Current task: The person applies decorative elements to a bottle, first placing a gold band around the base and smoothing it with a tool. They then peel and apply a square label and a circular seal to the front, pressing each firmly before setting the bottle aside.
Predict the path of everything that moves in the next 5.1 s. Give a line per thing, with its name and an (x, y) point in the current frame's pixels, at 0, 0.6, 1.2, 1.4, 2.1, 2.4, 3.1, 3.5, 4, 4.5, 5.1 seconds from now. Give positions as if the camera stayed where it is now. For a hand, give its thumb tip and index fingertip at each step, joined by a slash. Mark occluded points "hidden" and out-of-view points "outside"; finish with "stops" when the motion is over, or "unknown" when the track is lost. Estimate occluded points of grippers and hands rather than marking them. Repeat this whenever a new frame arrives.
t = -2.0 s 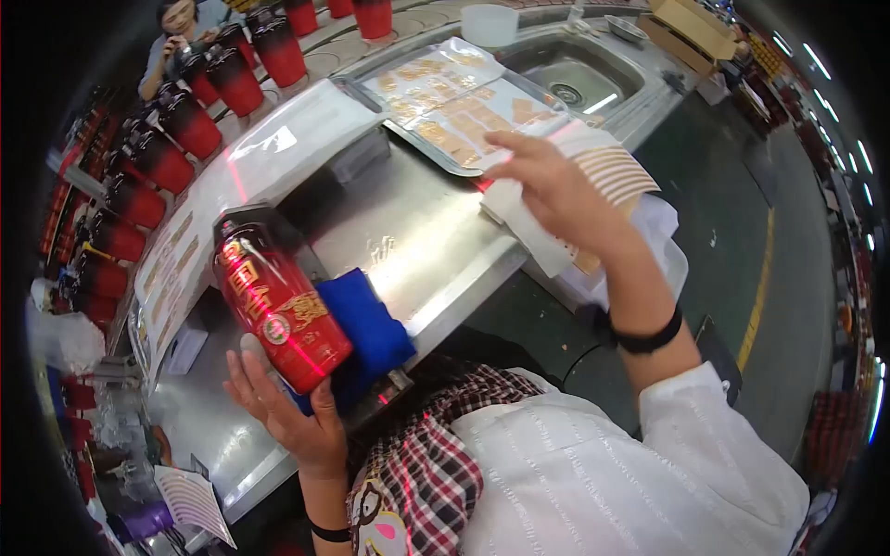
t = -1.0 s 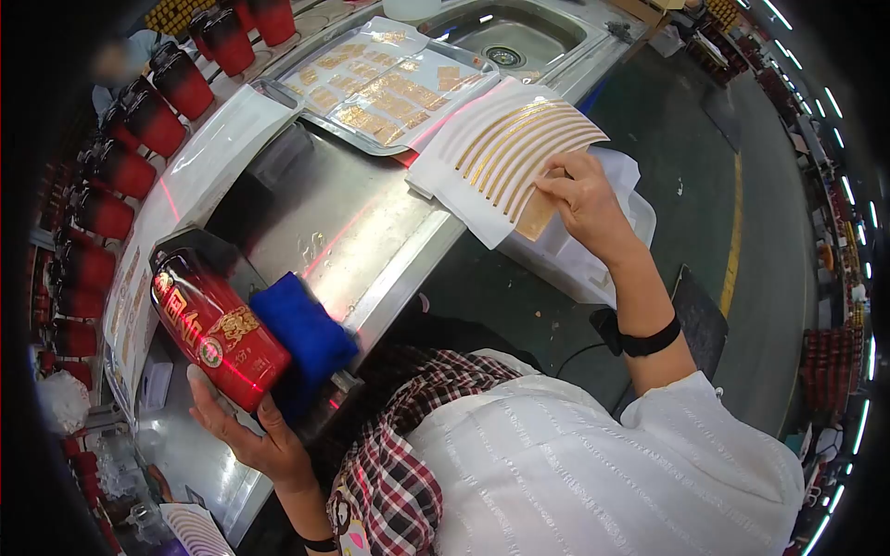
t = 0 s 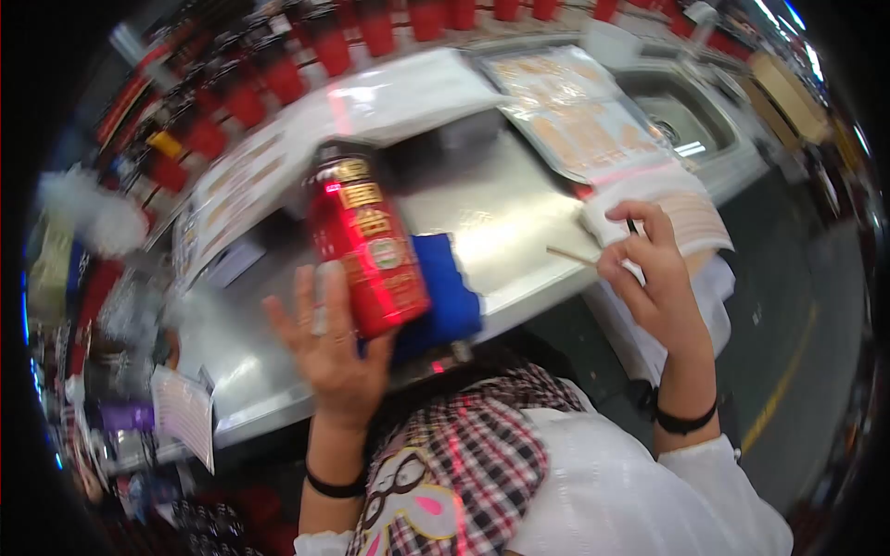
red and black glass bottle: (364, 242) (326, 249) (347, 241) stops
thin gold band decal: (573, 257) (369, 346) (373, 327) (382, 324) (387, 321) stops
dark green scraper: (633, 227) hidden hidden hidden hidden hidden hidden hidden (428, 263) hidden hidden
left hand: (394, 323)/(331, 272) (363, 352)/(332, 301) (338, 328)/(337, 322) (355, 325)/(328, 300) (352, 324)/(325, 295) (352, 324)/(320, 292) (360, 322)/(321, 283) (370, 321)/(321, 280) (367, 321)/(323, 280) stops
right hand: (604, 268)/(609, 264) (407, 344)/(405, 327) (400, 320)/(414, 306) (402, 318)/(416, 304) (421, 311)/(437, 303) (426, 306)/(443, 301) (418, 312)/(433, 299) (419, 312)/(432, 300) (417, 323)/(436, 315) (427, 310)/(442, 301) (419, 312)/(434, 302)

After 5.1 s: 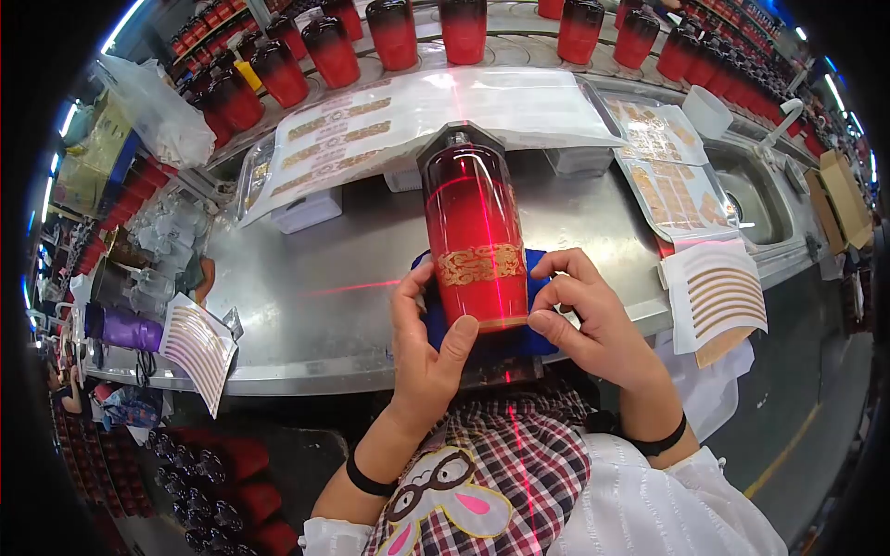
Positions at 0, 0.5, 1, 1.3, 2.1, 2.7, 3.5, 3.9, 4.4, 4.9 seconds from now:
thin gold band decal: (502, 322) (503, 323) (510, 322) (488, 325) (512, 321) (529, 317) (526, 319) (529, 317) (525, 317) (521, 320)
left hand: (476, 319)/(430, 264) (475, 320)/(432, 264) (476, 320)/(431, 265) (461, 317)/(432, 265) (474, 362)/(485, 359) (489, 348)/(509, 353) (482, 349)/(490, 353) stops
right hand: (531, 323)/(544, 317) (535, 322)/(546, 318) (537, 315)/(541, 320) (515, 327)/(538, 318) (545, 328)/(557, 321) (554, 326)/(562, 320) (562, 327)/(568, 321) (564, 322)/(566, 316) (555, 321)/(567, 321) (556, 320)/(566, 318)

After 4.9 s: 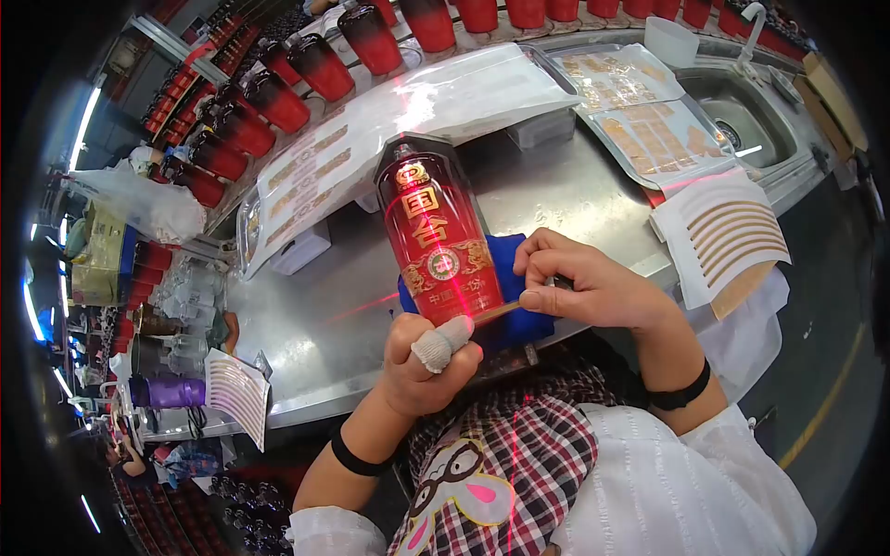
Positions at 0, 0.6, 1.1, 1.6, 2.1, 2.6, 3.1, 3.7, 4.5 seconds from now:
thin gold band decal: (495, 313) (498, 310) (497, 311) (495, 311) (490, 313) (490, 313) (493, 311) (483, 317) (470, 324)
left hand: (469, 348)/(475, 353) (471, 345)/(476, 348) (469, 348)/(476, 350) (470, 343)/(481, 342) (471, 349)/(476, 351) (468, 349)/(476, 351) (471, 342)/(483, 348) (480, 344)/(497, 345) (455, 329)/(409, 285)

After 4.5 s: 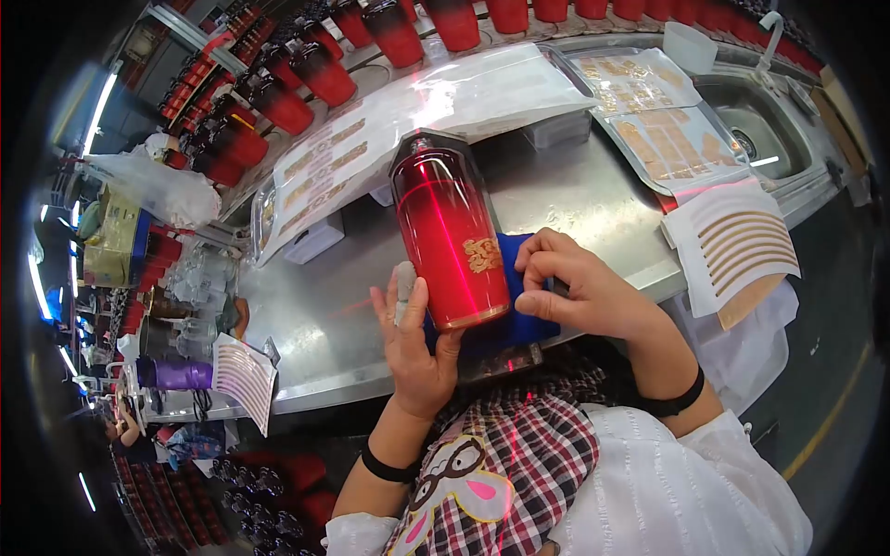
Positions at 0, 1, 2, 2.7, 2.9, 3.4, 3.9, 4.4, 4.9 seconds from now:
dark green scraper: hidden (533, 302) (558, 270) (513, 305) (517, 303) (518, 304) (524, 303) (591, 267) hidden
left hand: (461, 324)/(419, 279) (459, 347)/(432, 324) (476, 346)/(493, 341) (470, 322)/(425, 273) (480, 314)/(429, 262) (477, 322)/(415, 264) (477, 324)/(408, 262) (479, 319)/(413, 260) (479, 315)/(429, 255)
right hand: (519, 312)/(537, 298) (499, 326)/(528, 300) (530, 284)/(538, 249) (506, 287)/(513, 266) (508, 286)/(514, 265) (508, 288)/(517, 267) (512, 288)/(520, 266) (592, 261)/(583, 221) (737, 152)/(706, 135)

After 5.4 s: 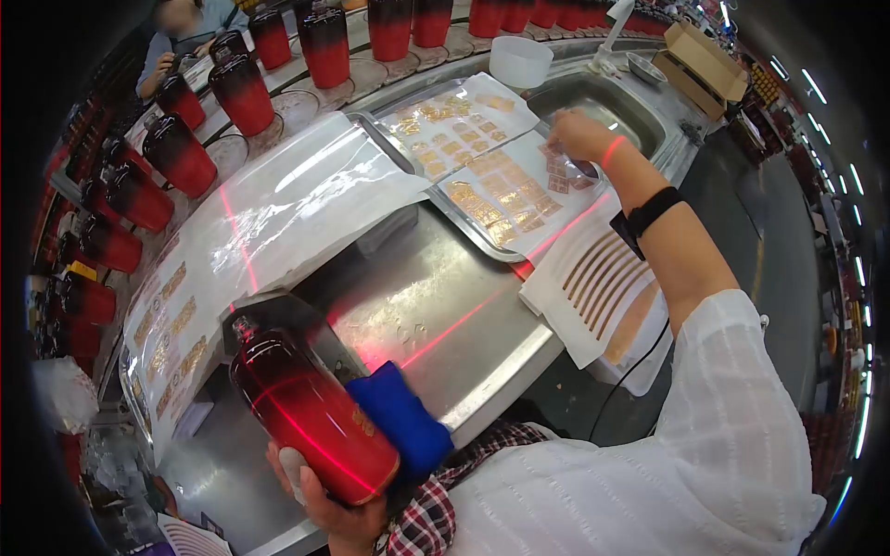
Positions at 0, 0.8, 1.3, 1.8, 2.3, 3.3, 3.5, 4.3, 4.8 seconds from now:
red and black glass bottle: (311, 413) (312, 412) (313, 411) (311, 413) (304, 421) (298, 427) stops
left hand: (379, 481)/(298, 468) (389, 485)/(301, 474) (386, 477)/(302, 474) (388, 473)/(277, 442) (371, 499)/(270, 436) (274, 415)/(239, 366) stops
right hand: (567, 146)/(548, 148) (557, 131)/(561, 127) (454, 119)/(456, 116) (385, 154)/(396, 143) (289, 397)/(292, 385) (324, 431)/(279, 401) (327, 437)/(281, 408) (323, 438)/(278, 402) (327, 431)/(282, 400)

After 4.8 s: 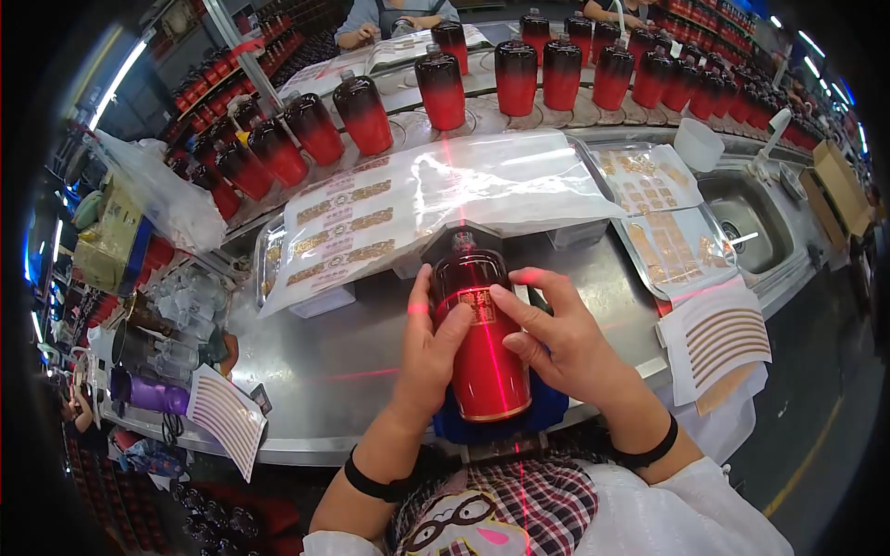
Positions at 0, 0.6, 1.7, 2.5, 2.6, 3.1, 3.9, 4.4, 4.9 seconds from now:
dark green scraper: (535, 299) (534, 301) (524, 368) (523, 367) (524, 367) hidden hidden (535, 299) (485, 377)
left hand: (464, 306)/(438, 270) (464, 304)/(438, 268) (469, 307)/(437, 268) (472, 305)/(450, 264) (472, 305)/(450, 263) (466, 301)/(436, 266) (466, 308)/(435, 270) (476, 310)/(436, 269) (440, 349)/(417, 300)
right hand: (506, 340)/(496, 294) (504, 344)/(491, 299) (526, 337)/(522, 323) (529, 338)/(526, 326) (530, 340)/(526, 327) (521, 346)/(493, 297) (521, 346)/(490, 301) (526, 316)/(523, 271) (482, 378)/(478, 364)

